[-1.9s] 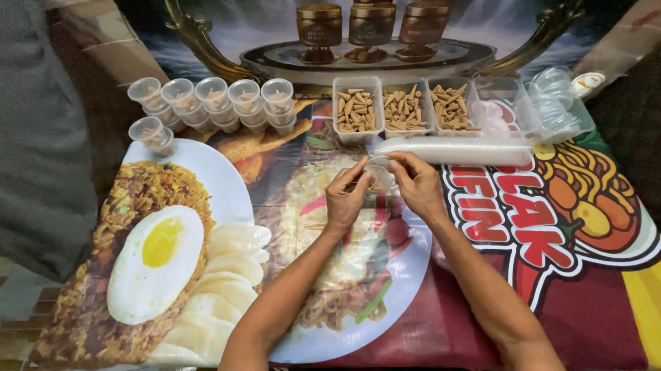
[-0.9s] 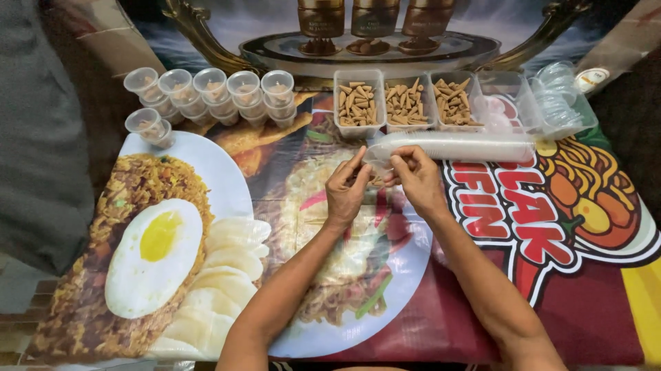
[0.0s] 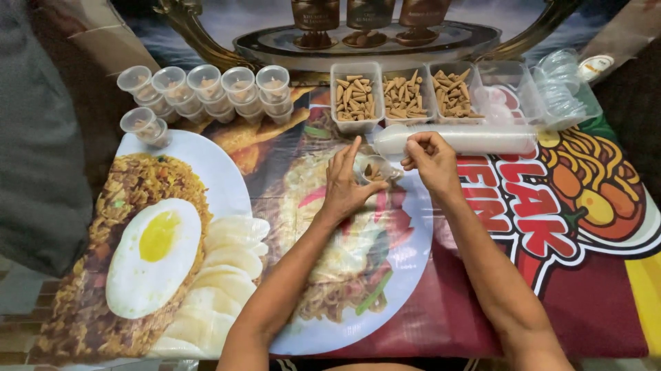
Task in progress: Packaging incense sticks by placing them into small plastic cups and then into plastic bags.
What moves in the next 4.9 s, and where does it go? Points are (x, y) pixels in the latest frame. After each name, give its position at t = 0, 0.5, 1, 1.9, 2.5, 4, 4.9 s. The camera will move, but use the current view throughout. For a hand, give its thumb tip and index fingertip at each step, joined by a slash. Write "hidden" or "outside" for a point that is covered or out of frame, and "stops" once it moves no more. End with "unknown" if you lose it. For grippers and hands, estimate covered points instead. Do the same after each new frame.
clear round plastic lid: (393, 143) (375, 160) (379, 160) (360, 162) (361, 160) (372, 161) (374, 156)
left hand: (388, 187)/(358, 137) (382, 177)/(361, 146) (386, 181)/(367, 142) (351, 150)/(349, 169) (352, 148)/(356, 159) (365, 157)/(365, 150) (368, 160)/(361, 138)
right hand: (411, 142)/(411, 139) (391, 161)/(392, 155) (392, 155)/(396, 153) (372, 172)/(367, 151) (371, 169)/(372, 155) (378, 166)/(378, 154) (377, 168)/(390, 149)

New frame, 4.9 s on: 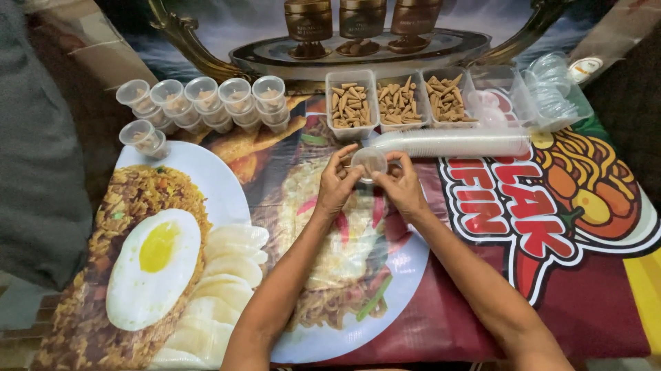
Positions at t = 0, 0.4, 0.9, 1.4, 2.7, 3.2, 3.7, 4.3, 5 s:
right hand: (372, 175)/(385, 156) (382, 167)/(383, 147) (380, 165)/(385, 150) (380, 170)/(385, 155) (383, 164)/(385, 152) (372, 176)/(386, 154) (383, 162)/(384, 151) (379, 169)/(383, 154) (382, 163)/(382, 151)

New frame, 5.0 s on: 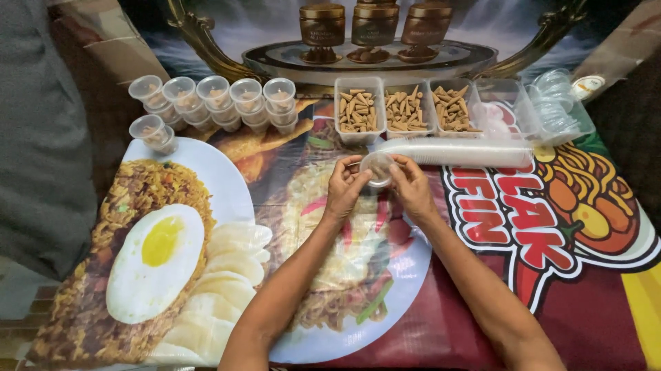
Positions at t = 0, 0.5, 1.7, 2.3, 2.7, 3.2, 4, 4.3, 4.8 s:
clear round plastic lid: (378, 167) (376, 168) (374, 178) (374, 178) (313, 162) (172, 132) (144, 111) stops
small clear plastic cup: (378, 173) (375, 174) (373, 183) (373, 183) (313, 167) (175, 138) (148, 118) stops
left hand: (371, 171)/(360, 156) (371, 171)/(360, 157) (373, 199)/(368, 177) (372, 198)/(368, 177) (314, 180)/(308, 164) (183, 155)/(170, 143) (160, 133)/(140, 120) (154, 142)/(126, 132) (235, 147)/(236, 143)
right hand: (389, 168)/(389, 156) (378, 179)/(386, 156) (372, 198)/(380, 176) (372, 197)/(379, 175) (313, 180)/(318, 158) (183, 146)/(179, 126) (162, 127)/(161, 110) (174, 135)/(175, 117) (300, 173)/(295, 159)

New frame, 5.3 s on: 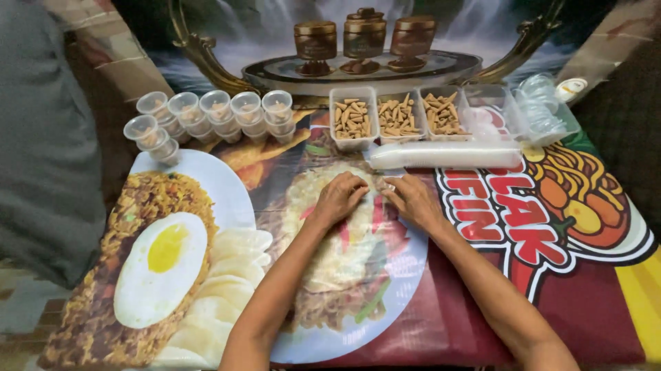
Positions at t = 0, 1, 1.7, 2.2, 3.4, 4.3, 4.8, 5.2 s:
small clear plastic cup: hidden hidden (380, 157) (361, 170) (373, 182) stops
left hand: (368, 189)/(365, 187) (369, 195)/(367, 192) (383, 170)/(379, 146) (361, 185)/(343, 149) (377, 202)/(364, 165) stops
right hand: (383, 193)/(383, 181) (385, 195)/(384, 185) (386, 187)/(393, 156) (387, 188)/(394, 157) (381, 196)/(384, 171) (420, 151)/(427, 132) (433, 122)/(432, 116) (431, 121)/(432, 120)

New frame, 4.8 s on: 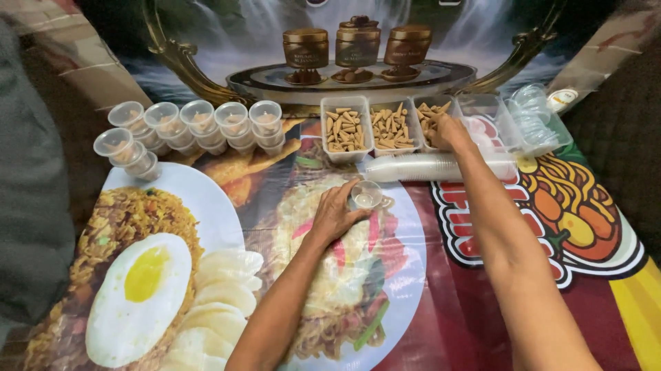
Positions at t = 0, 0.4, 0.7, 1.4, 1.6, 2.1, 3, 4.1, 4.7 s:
brown incense cone: hidden hidden (427, 130) (375, 183) (363, 194) stops
brown incense cone: hidden hidden hidden hidden hidden hidden hidden (425, 124) (378, 184)
right hand: (428, 131)/(427, 125) (426, 131)/(427, 130) (424, 137)/(421, 129) (378, 183)/(380, 176) (367, 193)/(370, 187) (380, 203)/(380, 183) (430, 135)/(434, 124) (420, 126)/(420, 120) (380, 180)/(382, 174)

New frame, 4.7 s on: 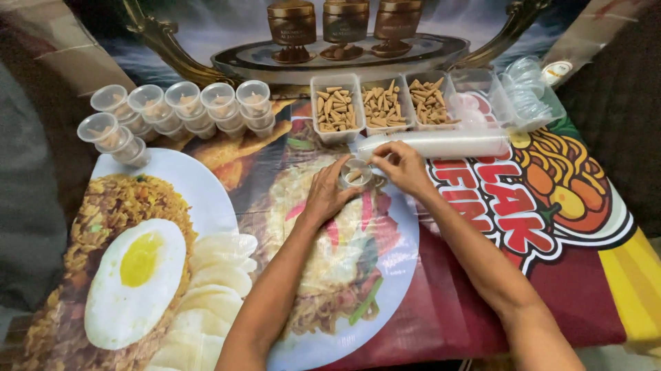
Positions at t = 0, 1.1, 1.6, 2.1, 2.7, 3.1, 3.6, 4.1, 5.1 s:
small clear plastic cup: (355, 174) (354, 175) (350, 171) (346, 169) (346, 169) (348, 172) (351, 172) (349, 174) (321, 162)
brown incense cone: (355, 177) (353, 180) (348, 178) (345, 174) (345, 174) (347, 177) (350, 177) (347, 179) (320, 167)
brown incense cone: (370, 164) (354, 175) (349, 173) (345, 170) (345, 170) (348, 173) (351, 174) (349, 177) (321, 164)
brown incense cone: hidden hidden hidden hidden (385, 93) (358, 155) (352, 170) (351, 174) (321, 161)
left hand: (362, 196)/(350, 156) (361, 196)/(349, 158) (357, 190)/(340, 155) (354, 186)/(335, 153) (354, 186)/(336, 153) (356, 190)/(340, 156) (354, 192)/(343, 153) (358, 192)/(342, 156) (333, 176)/(308, 151)
right hand: (372, 160)/(374, 154) (368, 183)/(370, 162) (391, 117)/(390, 105) (380, 104)/(380, 96) (388, 96)/(385, 93) (368, 156)/(359, 143) (369, 176)/(363, 160) (363, 180)/(363, 161) (329, 112)/(330, 108)

